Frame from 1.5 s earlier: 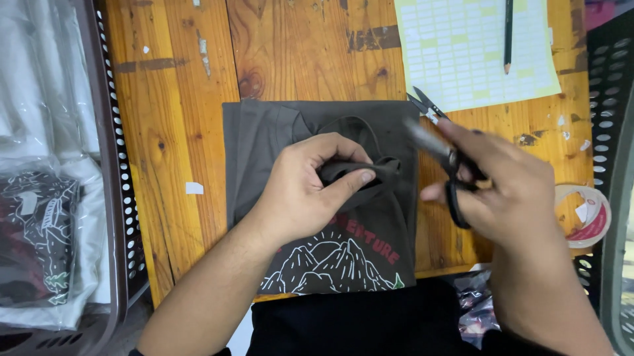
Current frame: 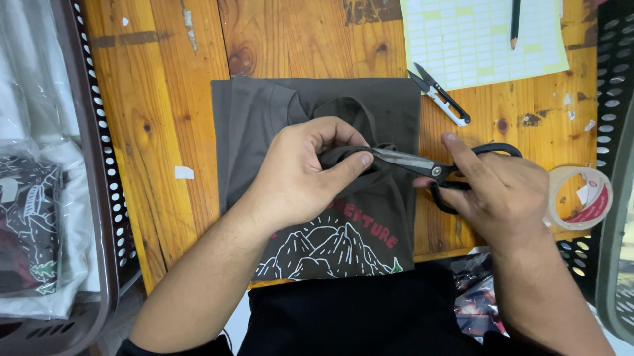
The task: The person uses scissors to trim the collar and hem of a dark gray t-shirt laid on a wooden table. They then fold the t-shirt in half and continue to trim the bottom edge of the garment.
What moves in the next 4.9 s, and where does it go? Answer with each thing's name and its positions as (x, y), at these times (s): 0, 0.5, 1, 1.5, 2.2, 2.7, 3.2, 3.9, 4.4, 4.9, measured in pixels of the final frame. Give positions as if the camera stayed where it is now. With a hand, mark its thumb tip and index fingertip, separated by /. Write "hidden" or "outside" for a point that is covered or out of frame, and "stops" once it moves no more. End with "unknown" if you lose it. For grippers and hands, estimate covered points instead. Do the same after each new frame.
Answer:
left hand: (368, 153)/(367, 156) (369, 156)/(369, 156) (368, 158)/(368, 158) (369, 158)/(368, 158) (370, 158)/(366, 158) (369, 159)/(365, 162) (372, 159)/(371, 157) (373, 165)/(371, 160) stops
right hand: (423, 175)/(451, 135) (441, 166)/(449, 139) (437, 168)/(446, 140) (440, 168)/(443, 140) (431, 167)/(443, 141) (427, 170)/(439, 141) (414, 176)/(434, 141) (422, 179)/(437, 146) (426, 170)/(437, 145) (422, 181)/(437, 144)

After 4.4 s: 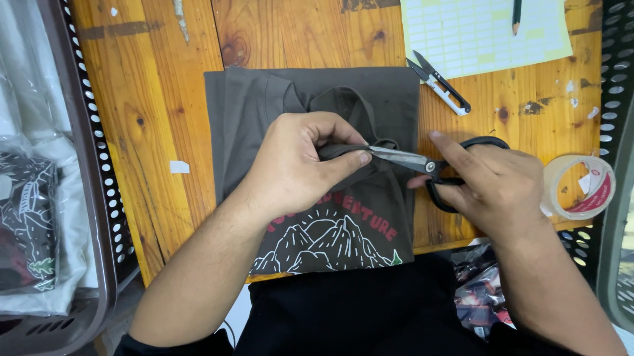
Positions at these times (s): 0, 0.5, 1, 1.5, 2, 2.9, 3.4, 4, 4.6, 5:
large black scissors: (434, 167) (434, 166) (429, 167) (432, 167) (451, 160) (430, 145) (437, 168) (435, 168) stops
right hand: (425, 159)/(436, 133) (421, 171)/(436, 132) (431, 162)/(431, 136) (424, 172)/(432, 136) (416, 182)/(450, 127) (394, 176)/(415, 119) (409, 175)/(439, 139) (413, 170)/(441, 135) (419, 168)/(431, 138) (426, 161)/(435, 136)

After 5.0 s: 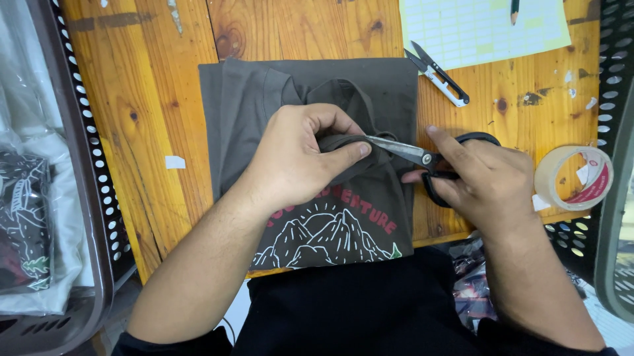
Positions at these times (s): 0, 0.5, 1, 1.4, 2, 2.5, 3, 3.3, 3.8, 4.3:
large black scissors: (431, 159) (429, 160) (429, 162) (428, 160) (427, 159) (427, 161) (425, 160) (425, 160) (438, 154) (425, 137)
left hand: (369, 144)/(362, 145) (369, 146)/(362, 143) (370, 147)/(363, 145) (369, 147)/(362, 147) (369, 148)/(364, 146) (369, 148)/(363, 148) (370, 148)/(360, 148) (370, 148)/(361, 148) (373, 149)/(369, 145) (379, 152)/(374, 147)
right hand: (425, 153)/(434, 127) (415, 159)/(433, 128) (408, 170)/(428, 132) (416, 157)/(429, 130) (409, 163)/(429, 133) (397, 190)/(423, 136) (395, 184)/(423, 135) (395, 182)/(424, 134) (407, 196)/(428, 123) (384, 163)/(408, 115)

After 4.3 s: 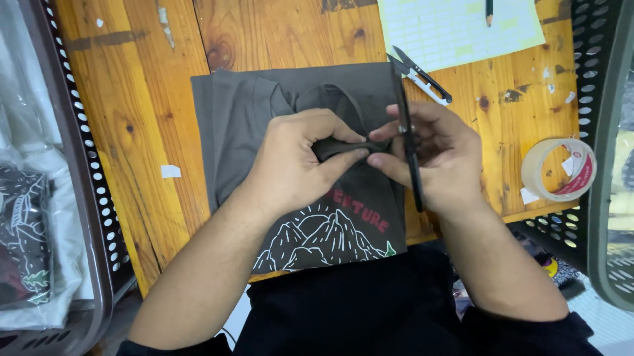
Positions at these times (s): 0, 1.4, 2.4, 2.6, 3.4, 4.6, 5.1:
dark gray printed t-shirt: (305, 171) (303, 178) (301, 178) (300, 177) (299, 176) (301, 184) (304, 179)
large black scissors: (407, 133) (409, 109) (458, 96) (460, 93) (456, 103) (482, 110) (495, 113)
left hand: (364, 150)/(359, 145) (341, 140)/(354, 132) (336, 140)/(360, 116) (334, 126)/(349, 91) (327, 125)/(335, 98) (323, 109)/(325, 81) (257, 126)/(220, 69)
right hand: (370, 161)/(390, 113) (382, 145)/(404, 91) (410, 123)/(435, 79) (416, 122)/(433, 79) (414, 130)/(430, 84) (452, 122)/(496, 84) (479, 127)/(529, 129)

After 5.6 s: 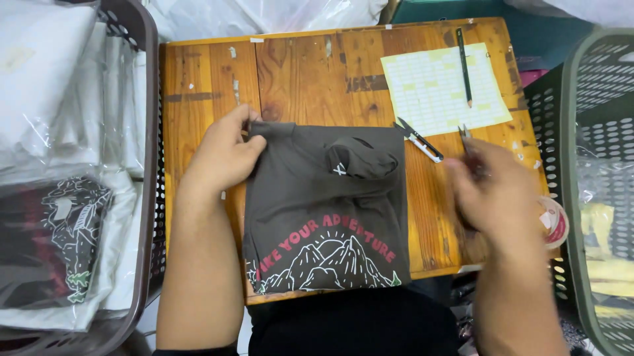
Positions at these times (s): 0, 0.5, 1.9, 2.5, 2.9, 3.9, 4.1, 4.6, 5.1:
dark gray printed t-shirt: (326, 207) (323, 207) (246, 167) (286, 197) (323, 182) (327, 184) (327, 182) (329, 183) (334, 186)
small black and white thread snips: (421, 141) (421, 141) (421, 141) (409, 139) (447, 140) stops
left hand: (252, 143)/(256, 137) (264, 139)/(260, 123) (245, 228)/(238, 199) (232, 238)/(221, 209) (280, 249)/(274, 225) (234, 254)/(244, 227) (268, 252)/(259, 235) (246, 265)/(256, 220) (257, 241)/(276, 213)
right hand: (452, 164)/(467, 142) (392, 161)/(384, 151) (329, 175)/(326, 138) (412, 147)/(419, 128) (393, 169)/(398, 146) (427, 193)/(430, 181) (424, 190)/(427, 166) (411, 199)/(409, 170) (438, 209)/(416, 189)

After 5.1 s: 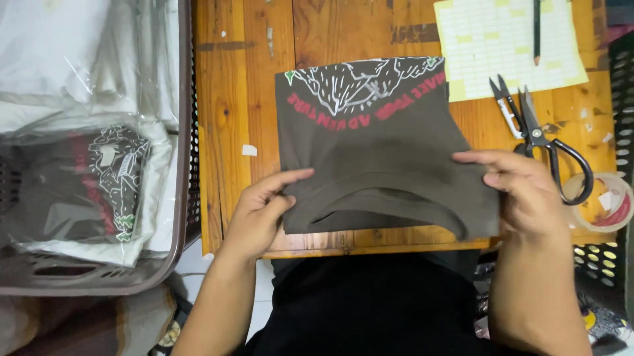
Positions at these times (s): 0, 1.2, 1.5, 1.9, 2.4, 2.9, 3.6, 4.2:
dark gray printed t-shirt: (373, 148) (368, 146) (365, 146) (367, 146) (368, 147) (369, 133) (364, 104) (365, 104)
left hand: (291, 199)/(311, 173) (269, 160)/(303, 145) (317, 170)/(280, 144) (327, 176)/(299, 160) (342, 168)/(328, 113) (324, 89)/(307, 26) (311, 13)/outside (311, 4)/outside
right hand: (488, 180)/(464, 157) (474, 138)/(438, 125) (437, 149)/(460, 122) (407, 159)/(432, 98) (413, 158)/(416, 96) (424, 71)/outside (403, 4)/outside (417, 2)/outside

